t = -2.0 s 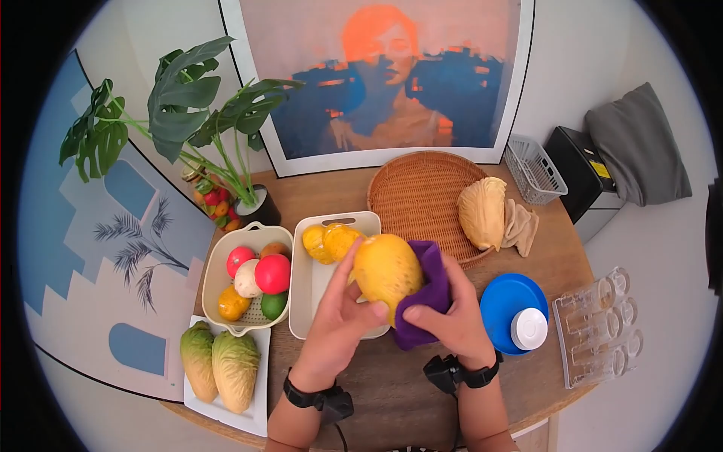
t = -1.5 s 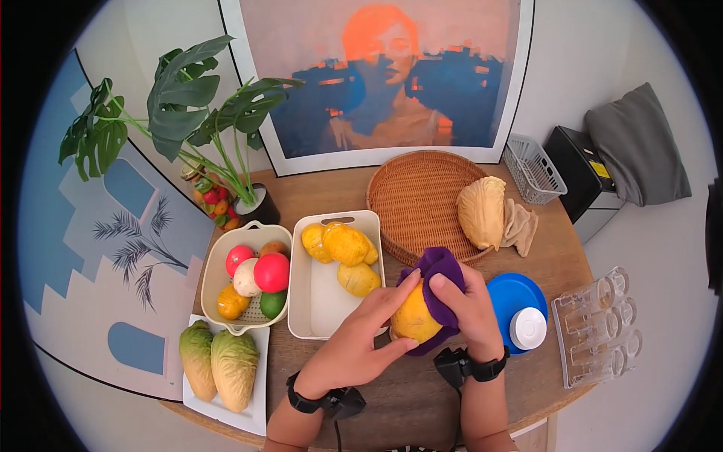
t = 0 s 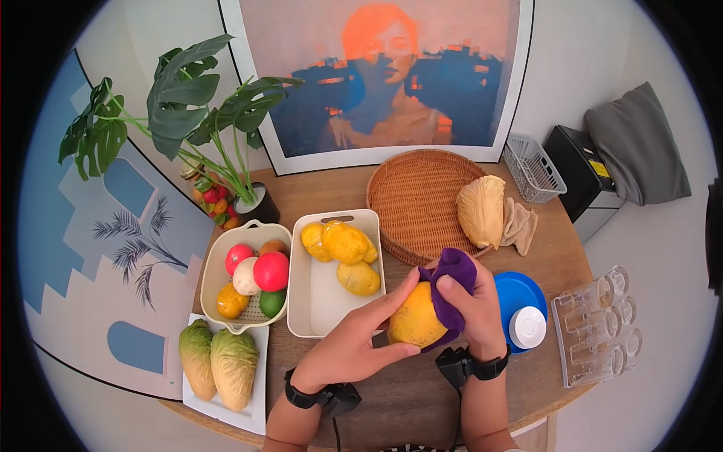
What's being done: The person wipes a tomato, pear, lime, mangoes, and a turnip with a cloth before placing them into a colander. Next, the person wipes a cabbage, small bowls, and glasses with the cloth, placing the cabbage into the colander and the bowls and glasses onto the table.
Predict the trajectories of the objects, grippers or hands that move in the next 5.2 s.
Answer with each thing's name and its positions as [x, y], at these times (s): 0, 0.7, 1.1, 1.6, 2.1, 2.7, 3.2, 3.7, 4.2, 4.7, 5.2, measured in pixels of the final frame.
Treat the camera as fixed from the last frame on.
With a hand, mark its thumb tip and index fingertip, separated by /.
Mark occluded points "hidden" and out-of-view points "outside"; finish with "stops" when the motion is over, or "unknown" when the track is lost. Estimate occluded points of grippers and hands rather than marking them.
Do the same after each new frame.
speckled yellow mango: [418, 315] [376, 271] [419, 320] [393, 284] [407, 291] [415, 305] [385, 277] [427, 327] [403, 299] [407, 302] [402, 294]
purple cloth: [452, 285] [417, 298] [449, 283] [429, 289] [436, 282] [449, 280] [428, 297] [456, 281] [438, 293] [443, 291] [448, 284]
left hand: [418, 356]/[415, 272] [372, 292]/[357, 245] [418, 344]/[412, 272] [379, 299]/[375, 250] [394, 305]/[388, 253] [407, 325]/[400, 260] [367, 288]/[366, 247] [414, 347]/[419, 278] [405, 330]/[401, 270] [405, 335]/[404, 265] [399, 328]/[377, 246]
right hand: [437, 283]/[431, 257] [390, 335]/[407, 246] [439, 283]/[433, 254] [405, 337]/[419, 241] [415, 307]/[424, 241] [436, 294]/[429, 251] [402, 338]/[415, 245] [452, 274]/[438, 265] [430, 283]/[423, 259] [436, 285]/[426, 263] [439, 287]/[426, 258]

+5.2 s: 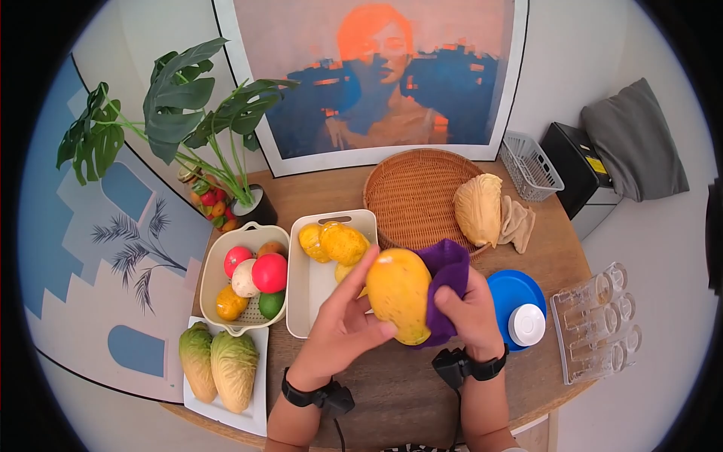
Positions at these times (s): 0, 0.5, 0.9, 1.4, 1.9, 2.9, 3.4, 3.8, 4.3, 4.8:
speckled yellow mango: [400, 294] [379, 269] [376, 267] [388, 278] [377, 269] [377, 266] [392, 272] [401, 280] [411, 302] [390, 278]
purple cloth: [445, 282] [418, 296] [414, 294] [432, 298] [418, 295] [417, 299] [436, 295] [432, 290] [440, 280] [417, 289]
left hand: [397, 328]/[373, 246] [365, 286]/[358, 248] [372, 287]/[363, 260] [368, 282]/[373, 259] [367, 281]/[369, 264] [365, 279]/[363, 261] [382, 288]/[372, 253] [407, 310]/[367, 240] [414, 344]/[394, 261] [400, 324]/[366, 250]
right hand: [436, 286]/[423, 257] [388, 323]/[406, 246] [386, 315]/[409, 248] [418, 302]/[419, 262] [392, 312]/[411, 249] [395, 302]/[411, 250] [430, 279]/[429, 257] [415, 290]/[427, 248] [429, 272]/[424, 255] [395, 304]/[411, 244]

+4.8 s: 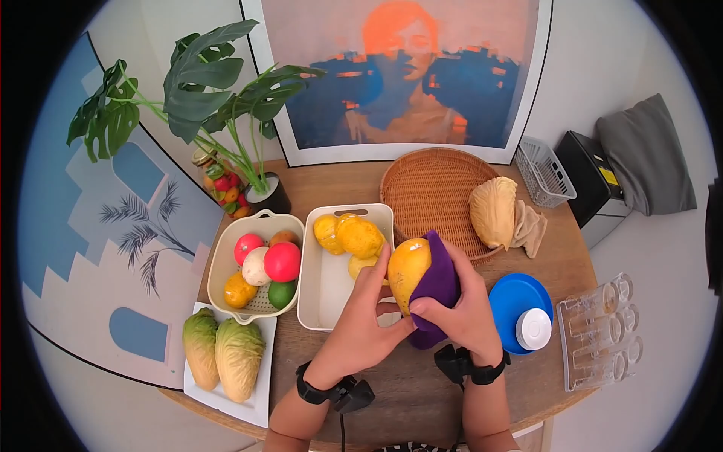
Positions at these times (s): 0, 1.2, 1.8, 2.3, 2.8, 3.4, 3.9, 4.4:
speckled yellow mango: [410, 272] [415, 257] [431, 293] [437, 292] [420, 262] [430, 308] [220, 284] [223, 261]
purple cloth: [436, 285] [443, 286] [459, 279] [463, 278] [449, 291] [471, 291] [460, 293] [464, 293]
left hand: [416, 319]/[386, 243] [419, 309]/[383, 234] [425, 338]/[437, 273] [426, 337]/[417, 256] [411, 302]/[388, 238] [423, 348]/[412, 269] [233, 307]/[212, 263] [221, 277]/[207, 252]
right hand: [414, 299]/[432, 240] [423, 280]/[440, 241] [460, 260]/[448, 252] [450, 320]/[450, 237] [417, 333]/[444, 228] [473, 258]/[466, 252] [489, 253]/[479, 251] [498, 249]/[486, 247]

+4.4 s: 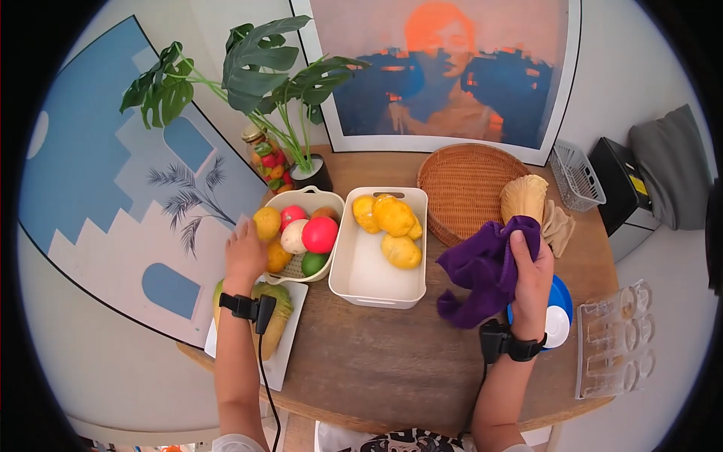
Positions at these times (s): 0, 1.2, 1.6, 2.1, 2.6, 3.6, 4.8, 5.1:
purple cloth: [483, 270] [487, 237] [463, 239] [478, 222] [442, 228] [467, 245] [469, 249] [481, 251]
lumpy golden-yellow mango: [393, 216] [437, 240] [428, 236] [432, 239] [420, 232] [451, 268] [458, 263] [467, 274]
left hand: [260, 244]/[249, 219] [449, 280]/[423, 202] [443, 275]/[416, 206] [443, 271]/[414, 210] [442, 271]/[414, 206] [437, 293]/[462, 236] [459, 303]/[464, 232] [457, 316]/[466, 235]
right hand: [518, 230]/[507, 228] [499, 252]/[486, 222] [471, 277]/[453, 226] [508, 233]/[479, 219] [455, 254]/[440, 230] [477, 232]/[458, 230] [469, 245]/[461, 223] [491, 231]/[474, 227]

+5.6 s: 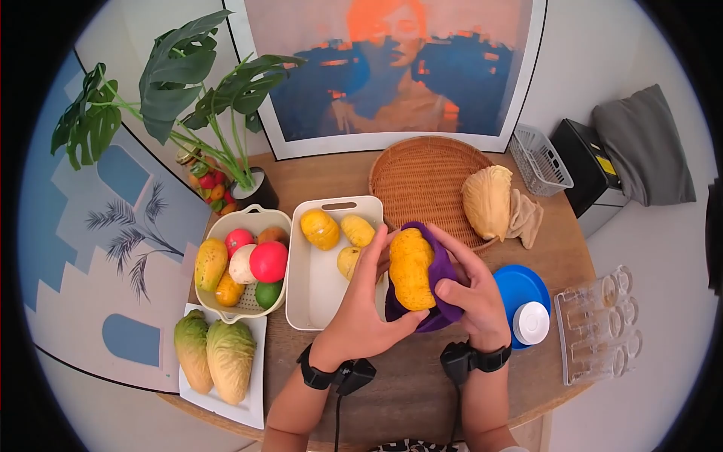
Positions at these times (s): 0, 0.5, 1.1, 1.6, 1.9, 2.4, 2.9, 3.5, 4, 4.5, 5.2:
purple cloth: [437, 279] [433, 276] [453, 287] [447, 281] [446, 282] [452, 293] [445, 293] [444, 287] [453, 284] [449, 286] [468, 283]
lumpy golden-yellow mango: [411, 269] [403, 271] [432, 305] [417, 281] [415, 278] [424, 294] [415, 288] [417, 286] [425, 280] [428, 298] [435, 296]
left hand: [425, 315]/[390, 227] [420, 312]/[390, 234] [427, 336]/[439, 263] [431, 328]/[409, 241] [429, 324]/[406, 239] [433, 335]/[409, 256] [430, 330]/[396, 255] [422, 323]/[412, 244] [428, 317]/[415, 246] [423, 322]/[436, 281] [426, 324]/[431, 262]
right hand: [435, 288]/[429, 230] [420, 308]/[423, 230] [455, 257]/[435, 242] [432, 319]/[437, 231] [430, 328]/[433, 232] [432, 319]/[430, 249] [423, 338]/[424, 240] [424, 286]/[430, 243] [441, 271]/[452, 244] [437, 265]/[438, 248] [463, 275]/[440, 248]

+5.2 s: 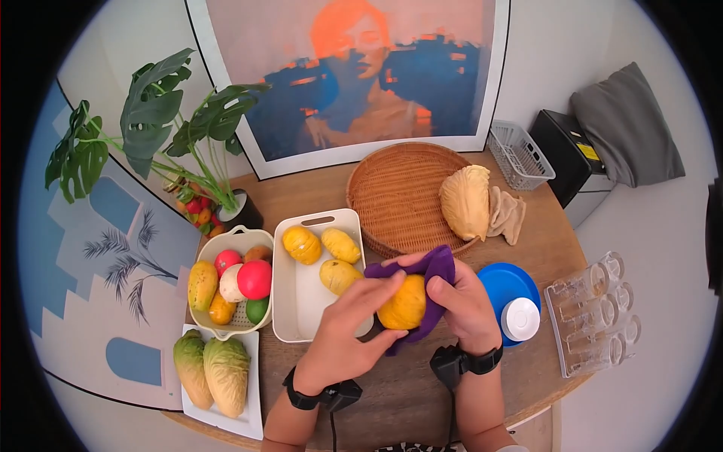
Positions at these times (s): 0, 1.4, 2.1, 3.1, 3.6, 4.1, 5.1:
purple cloth: [434, 287] [403, 284] [415, 283] [404, 272] [408, 292] [415, 278] [386, 274]
lumpy golden-yellow mango: [403, 302] [377, 279] [389, 285] [384, 288] [391, 296] [388, 288] [375, 288]
left hand: [400, 330]/[395, 269] [377, 300]/[353, 244] [380, 301]/[365, 253] [383, 306]/[369, 253] [394, 327]/[403, 281] [391, 319]/[371, 252] [385, 311]/[371, 251]
right hand: [426, 280]/[404, 255] [394, 306]/[396, 243] [411, 293]/[408, 247] [401, 297]/[403, 245] [410, 279]/[399, 258] [418, 287]/[405, 244] [391, 303]/[386, 250]

